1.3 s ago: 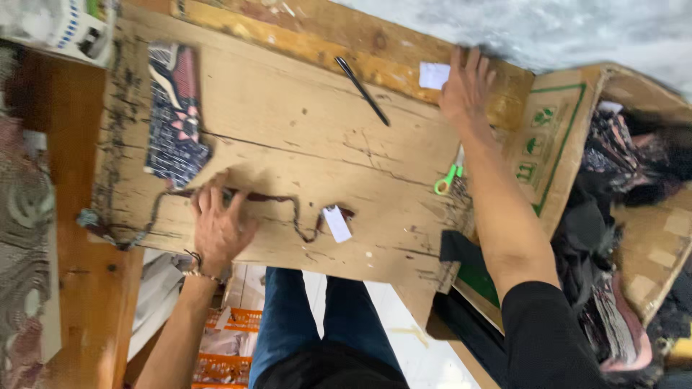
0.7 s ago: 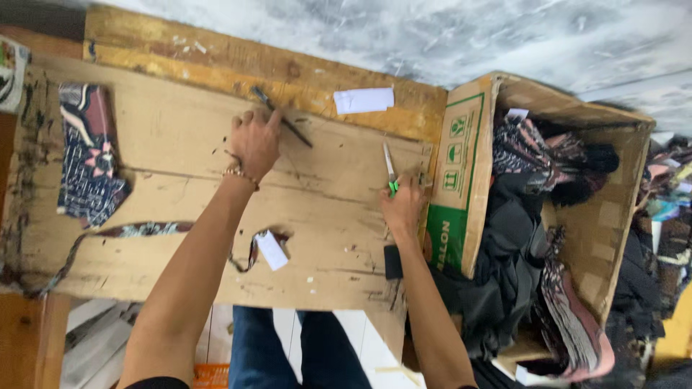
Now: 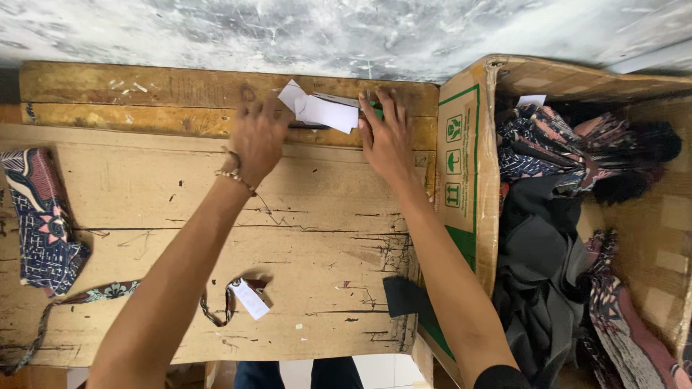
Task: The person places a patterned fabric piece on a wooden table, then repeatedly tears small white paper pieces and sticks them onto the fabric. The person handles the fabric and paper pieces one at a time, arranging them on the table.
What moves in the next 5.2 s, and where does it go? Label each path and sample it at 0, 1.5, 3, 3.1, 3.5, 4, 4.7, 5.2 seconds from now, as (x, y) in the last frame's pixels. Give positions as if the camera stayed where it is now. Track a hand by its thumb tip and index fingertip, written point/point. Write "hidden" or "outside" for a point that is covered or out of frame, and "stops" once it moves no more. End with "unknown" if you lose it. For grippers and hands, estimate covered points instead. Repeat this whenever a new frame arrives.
black pen: (311, 125) (105, 5) stops
white paper slips: (321, 109) outside stops
thin fabric strap with white tag: (121, 289) (121, 289) (338, 299) (369, 285) outside (591, 383) hidden hidden
left hand: (271, 129)/(283, 114) (300, 104)/(304, 94) (395, 377)/(375, 358) (447, 344)/(435, 327) outside unknown
right hand: (361, 123)/(360, 97) (313, 172)/(317, 155) (395, 384)/(384, 369) outside/(451, 383) outside outside (247, 359)/(251, 339) (53, 148)/(45, 110)

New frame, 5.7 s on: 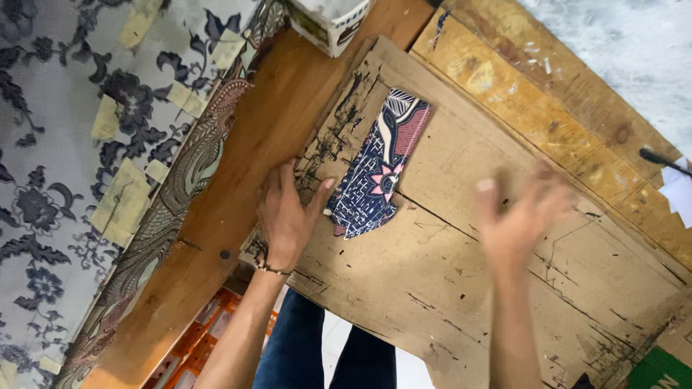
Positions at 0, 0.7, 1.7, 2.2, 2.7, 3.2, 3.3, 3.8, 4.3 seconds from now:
stack of patterned fabric pieces: (381, 164) (388, 147) (380, 147) (515, 177) (529, 269) (549, 293) (551, 309) (568, 337) (517, 265)
left hand: (330, 179)/(290, 154) (322, 210)/(331, 193) (344, 209)/(328, 185) (364, 209)/(357, 197) (435, 214)/(425, 198) (459, 239)/(458, 218) (458, 256)/(458, 233) (448, 273)/(451, 245) (315, 110)/(295, 97)
right hand: (478, 189)/(518, 167) (335, 211)/(364, 176) (379, 207)/(384, 203) (689, 252)/outside (622, 320)/(636, 316) (623, 348)/(640, 349) (628, 362)/(650, 363) (626, 364)/(654, 367) (488, 272)/(518, 251)

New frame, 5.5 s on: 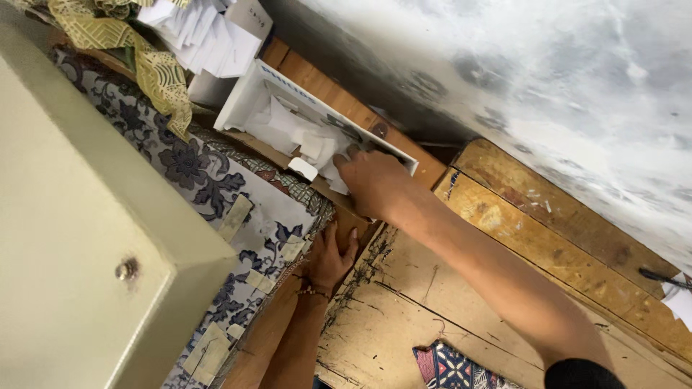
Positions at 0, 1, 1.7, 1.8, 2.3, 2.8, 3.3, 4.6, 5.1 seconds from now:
stack of patterned fabric pieces: (470, 373) (470, 373) (470, 373) (470, 373) (470, 373) (470, 373) (470, 373) (470, 373) outside
pile of small white paper pieces: hidden hidden hidden hidden hidden (352, 152) (359, 120) outside outside
white Philips box: (314, 135) (309, 134) (325, 140) (327, 140) (323, 138) stops
left hand: (354, 234)/(335, 220) (353, 231)/(337, 218) (353, 230)/(337, 219) (353, 230)/(337, 218) (351, 226)/(335, 215) (351, 223)/(335, 212) (350, 216)/(336, 204) (400, 278)/(386, 261) (473, 376)/(471, 345)
right hand: (362, 193)/(341, 160) (347, 152)/(330, 116) (368, 172)/(352, 149) (367, 174)/(363, 165) (371, 170)/(366, 168) (356, 149)/(350, 135) (359, 120)/(361, 111) outside outside

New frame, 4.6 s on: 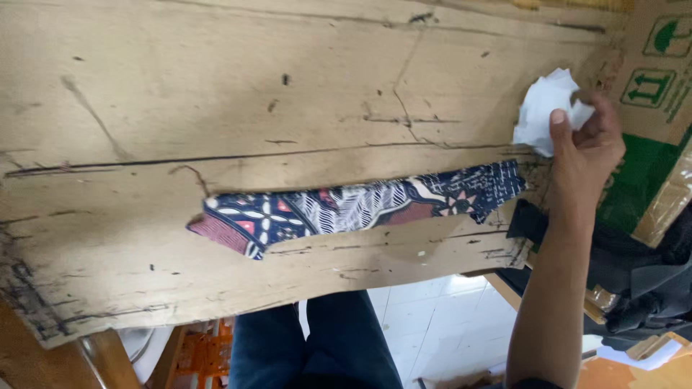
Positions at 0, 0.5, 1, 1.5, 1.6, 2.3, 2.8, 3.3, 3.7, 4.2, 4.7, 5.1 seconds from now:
stack of patterned fabric pieces: (362, 207) (361, 205) (367, 218) (364, 207) (352, 209) (376, 210) stops
patterned fabric piece: hidden hidden hidden hidden hidden (126, 104) (124, 42) (118, 28) (159, 45) stops
pile of small white paper pieces: (549, 110) (527, 117) stops
small white paper square: hidden hidden hidden hidden hidden hidden hidden hidden hidden hidden (485, 170) (382, 125)
left hand: (75, 169)/(19, 166) (260, 217)/(211, 196) (225, 234)/(198, 237) (199, 238)/(194, 249) (192, 248)/(182, 246) outside outside outside (107, 157)/(42, 118) (442, 171)/(440, 129) (496, 164)/(488, 155) (390, 135)/(388, 118)
right hand: (560, 116)/(590, 96) (443, 215)/(462, 194) (405, 202)/(419, 179) (358, 200)/(369, 178) (320, 222)/(329, 184) (338, 133)/(337, 128) (380, 53)/(385, 50) (321, 81)/(351, 43) (534, 120)/(567, 117) (565, 117)/(568, 122) (516, 189)/(534, 179) (416, 148)/(428, 108)

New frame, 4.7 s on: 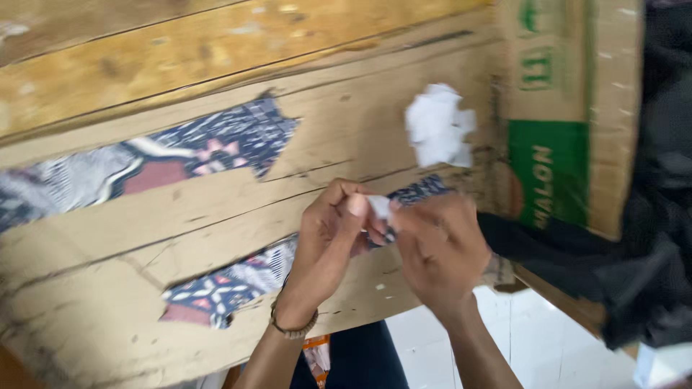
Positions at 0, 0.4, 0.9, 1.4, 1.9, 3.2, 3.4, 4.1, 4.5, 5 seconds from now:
small white paper square: (378, 206) (281, 193) (293, 149) (290, 151) (290, 160) stops
small white paper square: hidden hidden hidden hidden hidden (250, 252) (202, 272) (128, 292) (66, 266) (24, 245)
left hand: (362, 204)/(370, 194) (271, 202)/(268, 190) (276, 163)/(274, 168) (281, 162)/(268, 172) (355, 178)/(342, 175) (224, 246)/(232, 251) (159, 266)/(173, 275) (73, 310)/(69, 309) (36, 298)/(35, 296) (22, 285)/outside
right hand: (397, 221)/(394, 210) (298, 206)/(292, 174) (300, 145)/(291, 134) (315, 142)/(317, 120) (444, 138)/(460, 127) (229, 260)/(225, 241) (177, 270)/(172, 265) (93, 307)/(98, 304) (24, 275)/(10, 278) outside

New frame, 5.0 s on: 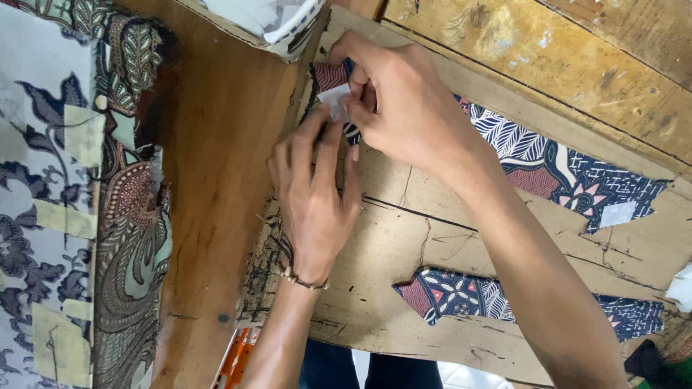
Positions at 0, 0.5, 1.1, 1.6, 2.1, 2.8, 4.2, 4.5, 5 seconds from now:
stack of patterned fabric pieces: (503, 299) (503, 299) (530, 307) (574, 315) (592, 316) (592, 316) (593, 327) (550, 337) (628, 358)
patterned fabric piece: hidden hidden hidden hidden (576, 362) (528, 167) (637, 201) stops
left hand: (349, 154)/(339, 119) (356, 151)/(337, 121) (403, 269)/(397, 247) (472, 325)/(450, 294) (539, 378)/(541, 382) (339, 102)/(332, 101) (562, 329)/(567, 306) (527, 341)/(535, 323) (665, 358)/(658, 330)
right hand: (351, 100)/(337, 66) (389, 125)/(402, 88) (442, 310)/(450, 291) (477, 317)/(482, 304) (582, 361)/(570, 343) (642, 213)/(654, 205) outside outside outside

